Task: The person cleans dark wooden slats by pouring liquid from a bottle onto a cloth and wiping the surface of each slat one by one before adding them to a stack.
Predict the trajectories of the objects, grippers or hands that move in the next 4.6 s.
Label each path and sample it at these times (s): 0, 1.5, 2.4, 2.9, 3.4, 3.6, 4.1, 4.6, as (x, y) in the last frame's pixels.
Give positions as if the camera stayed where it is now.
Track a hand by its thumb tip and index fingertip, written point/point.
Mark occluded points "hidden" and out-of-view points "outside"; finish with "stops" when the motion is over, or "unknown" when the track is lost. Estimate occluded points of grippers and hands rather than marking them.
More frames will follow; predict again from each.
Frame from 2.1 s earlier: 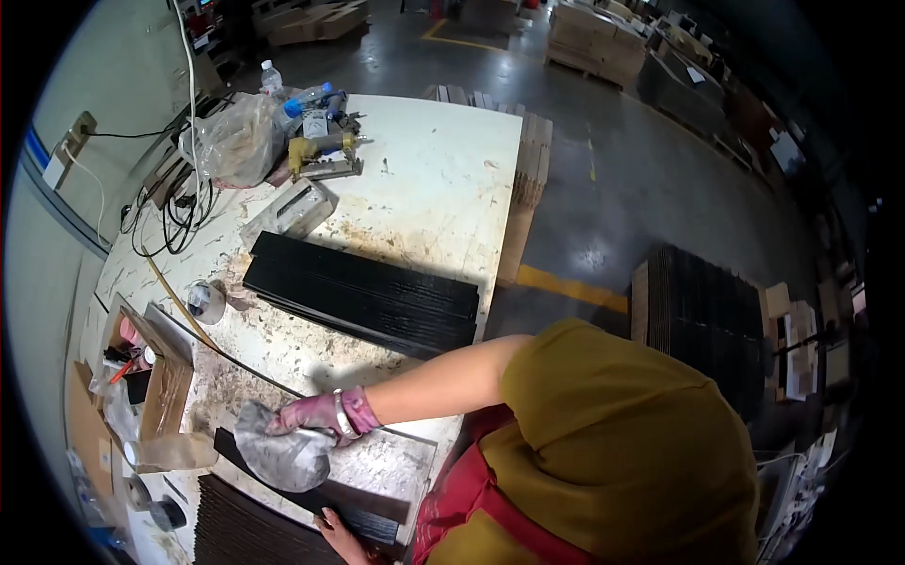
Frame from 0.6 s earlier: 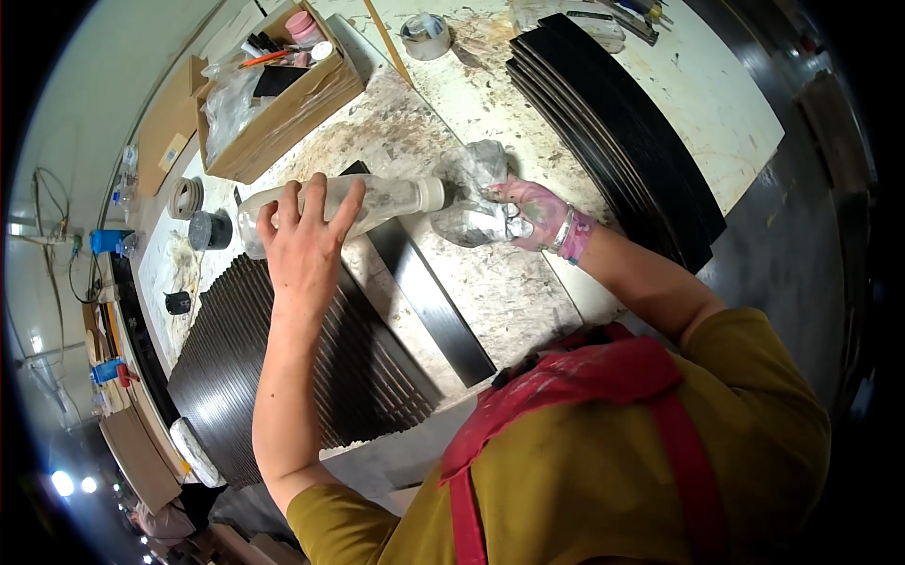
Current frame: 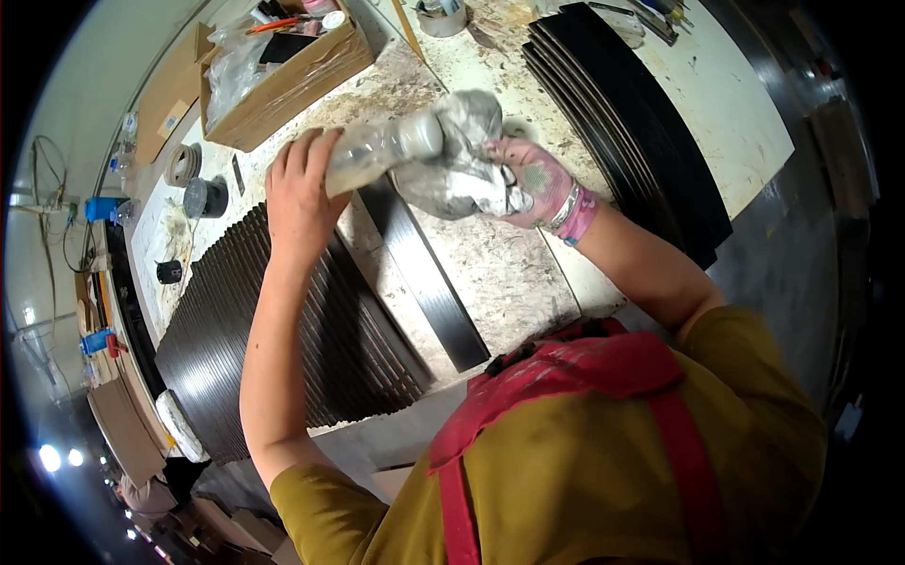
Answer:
stained grey-white cloth: (452, 162) (379, 225) (353, 129) (383, 280) (351, 143) (376, 224) (449, 394) (491, 417)
clear plastic bottle with white cap: (362, 154) (274, 133) stops
dark wooden slat: (420, 266) (420, 263) (412, 251) (429, 302) (434, 291) (435, 301) (415, 297) (415, 289)
left hand: (339, 188)/(337, 130) (493, 350)/(448, 357) (485, 353)/(442, 350) (470, 393)/(491, 371) (473, 398)/(492, 383) (471, 407)/(492, 391) (446, 396)/(464, 370) (465, 376)/(476, 349)
right hand: (488, 150)/(458, 155) (380, 243)/(391, 231) (362, 139)/(365, 135) (391, 280)/(393, 279) (365, 139)/(357, 136) (396, 213)/(376, 213) (476, 383)/(456, 389) (518, 403)/(501, 400)

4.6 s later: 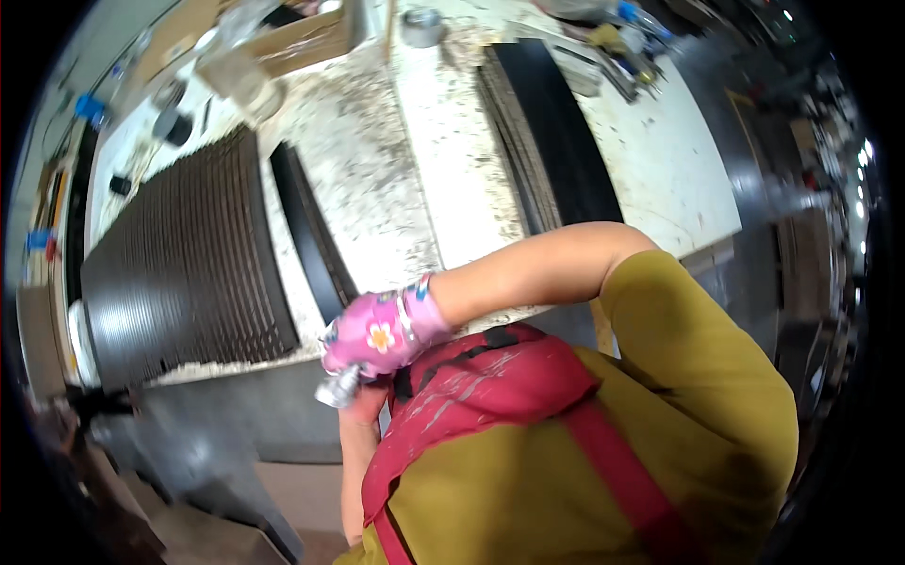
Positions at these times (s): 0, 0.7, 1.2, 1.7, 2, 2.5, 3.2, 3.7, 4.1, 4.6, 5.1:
stained grey-white cloth: (339, 381) (655, 143) (612, 129) (601, 125) (600, 115) (576, 100) (580, 90) (589, 102) (652, 120) (492, 86) (313, 150)
dark wooden slat: (311, 247) (447, 122) (593, 151) (604, 136) (592, 142) (588, 130) (594, 131) (581, 120) stops
dark wooden slat: hidden hidden hidden hidden hidden hidden hidden hidden hidden (261, 240) (348, 267)
left hand: (336, 348)/(354, 327) (437, 224)/(410, 214) (577, 203)/(565, 203) (588, 217)/(576, 220) (569, 236)/(547, 243) (564, 158)/(575, 123) (573, 137)/(574, 118) (587, 220)/(602, 171) (339, 238)/(297, 194) (268, 328)/(257, 309) (332, 357)/(344, 333)
right hand: (369, 375)/(354, 368) (666, 131)/(662, 119) (611, 121)/(607, 122) (602, 123)/(599, 115) (600, 109)/(594, 108) (577, 97)/(572, 93) (581, 102)/(587, 93) (588, 117)/(592, 108) (639, 120)/(641, 87) (493, 78)/(473, 51) (328, 167)/(331, 163)

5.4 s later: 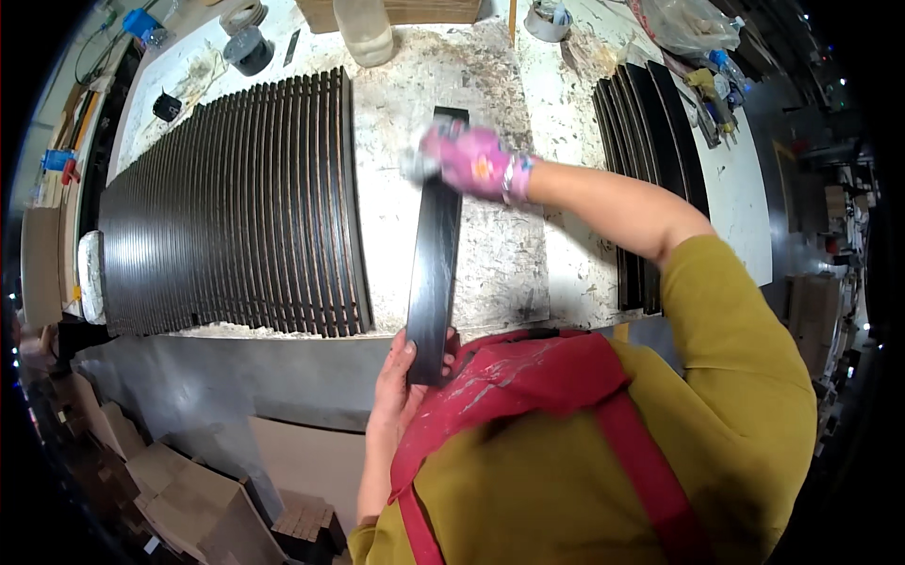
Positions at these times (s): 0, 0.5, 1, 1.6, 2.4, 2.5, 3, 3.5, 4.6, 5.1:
stained grey-white cloth: (420, 160) (431, 286) (461, 222) (510, 180) (518, 170) (523, 170) (533, 171) (536, 132) (427, 182) (449, 120)
clear plastic bottle with white cap: (363, 24) (363, 24) (363, 24) (363, 24) (431, 84) (435, 83) (442, 110) (370, 19) hidden (374, 24)
dark wooden slat: (436, 243) (447, 205) (449, 197) (449, 197) (449, 197) (449, 197) (449, 197) (449, 197) (451, 213) (456, 203)
left hand: (412, 339)/(426, 318) (422, 292)/(429, 279) (421, 214)/(423, 197) (379, 43)/(329, 21) (413, 86)/(469, 75) (411, 80)/(471, 74) (422, 110)/(477, 100) (390, 33)/(354, 8) (446, 320)/(383, 296) (443, 331)/(406, 298)
right hand: (451, 139)/(435, 133) (449, 278)/(427, 271) (466, 185)/(440, 191) (541, 177)/(514, 166) (546, 163)/(528, 150) (552, 158)/(531, 145) (561, 142)/(530, 129) (578, 121)/(560, 100) (430, 199)/(425, 201) (460, 131)/(448, 113)

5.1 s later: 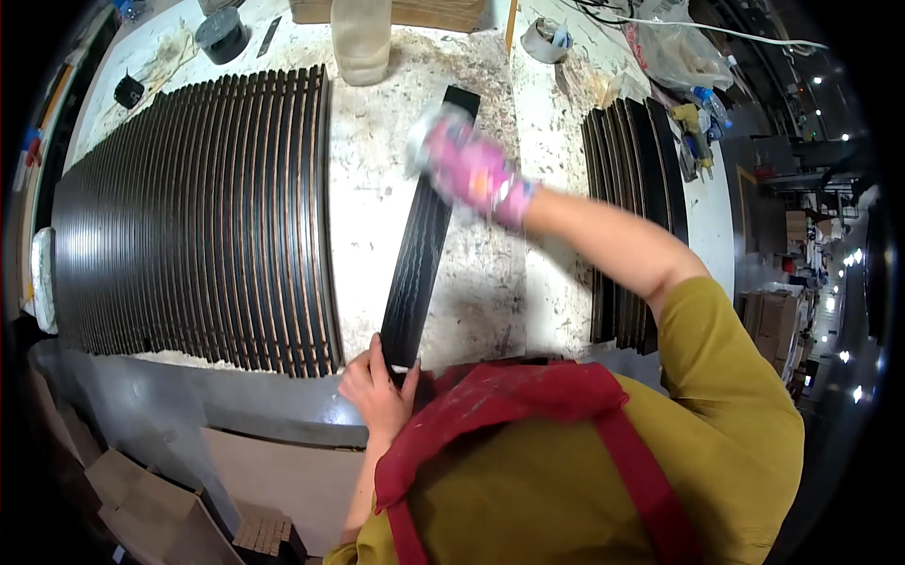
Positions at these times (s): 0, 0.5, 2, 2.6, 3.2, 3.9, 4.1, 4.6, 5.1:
stained grey-white cloth: (427, 138) (460, 83) (432, 116) (484, 67) (469, 72) (488, 74) (454, 100) (496, 101) (512, 115)
clear plastic bottle with white cap: (361, 35) (361, 35) (361, 35) (361, 35) (361, 35) (361, 35) (361, 35) (361, 35) (417, 74)
dark wooden slat: (426, 229) (429, 217) (418, 227) (414, 219) (410, 219) (410, 220) (404, 227) (428, 217) (428, 217)
left hand: (412, 367)/(374, 336) (411, 371)/(373, 342) (410, 368)/(372, 342) (407, 362)/(370, 334) (409, 365)/(393, 327) (409, 369)/(387, 328) (408, 372)/(386, 330) (360, 94)/(292, 46) (397, 90)/(448, 56)
right hand: (438, 151)/(427, 131) (456, 74)/(461, 64) (438, 126)/(439, 123) (474, 67)/(470, 73) (476, 70)/(474, 76) (491, 76)/(493, 69) (437, 117)/(444, 108) (513, 85)/(487, 82) (535, 100)/(520, 86)

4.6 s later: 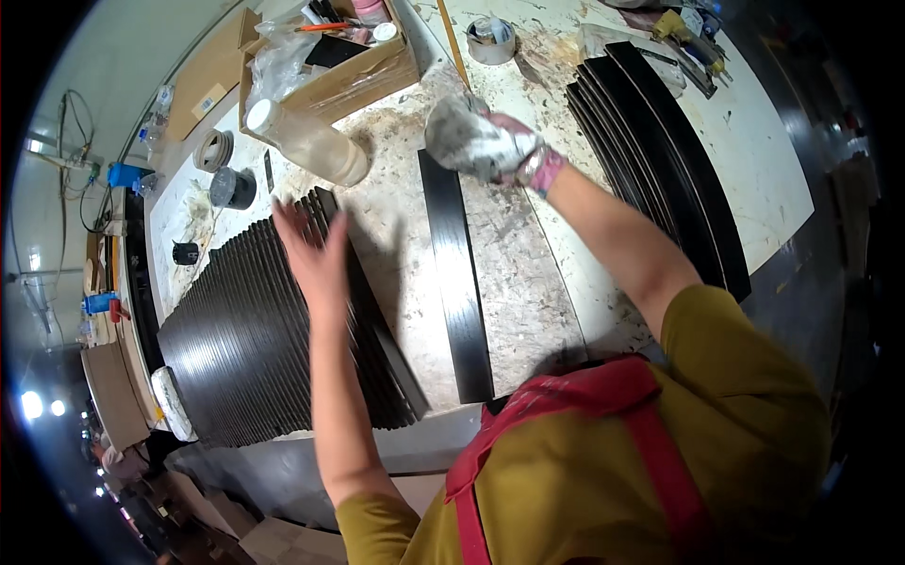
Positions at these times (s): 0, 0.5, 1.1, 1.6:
stained grey-white cloth: (467, 138) (483, 146) (485, 163) (487, 118)
clear plastic bottle with white cap: (308, 143) (381, 163) (353, 139) (343, 127)
left hand: (343, 214)/(276, 201) (377, 182)/(393, 136) (361, 144)/(389, 119) (339, 151)/(323, 106)
right hand: (473, 114)/(448, 127) (498, 118)/(473, 117) (497, 153)/(476, 159) (511, 97)/(486, 94)

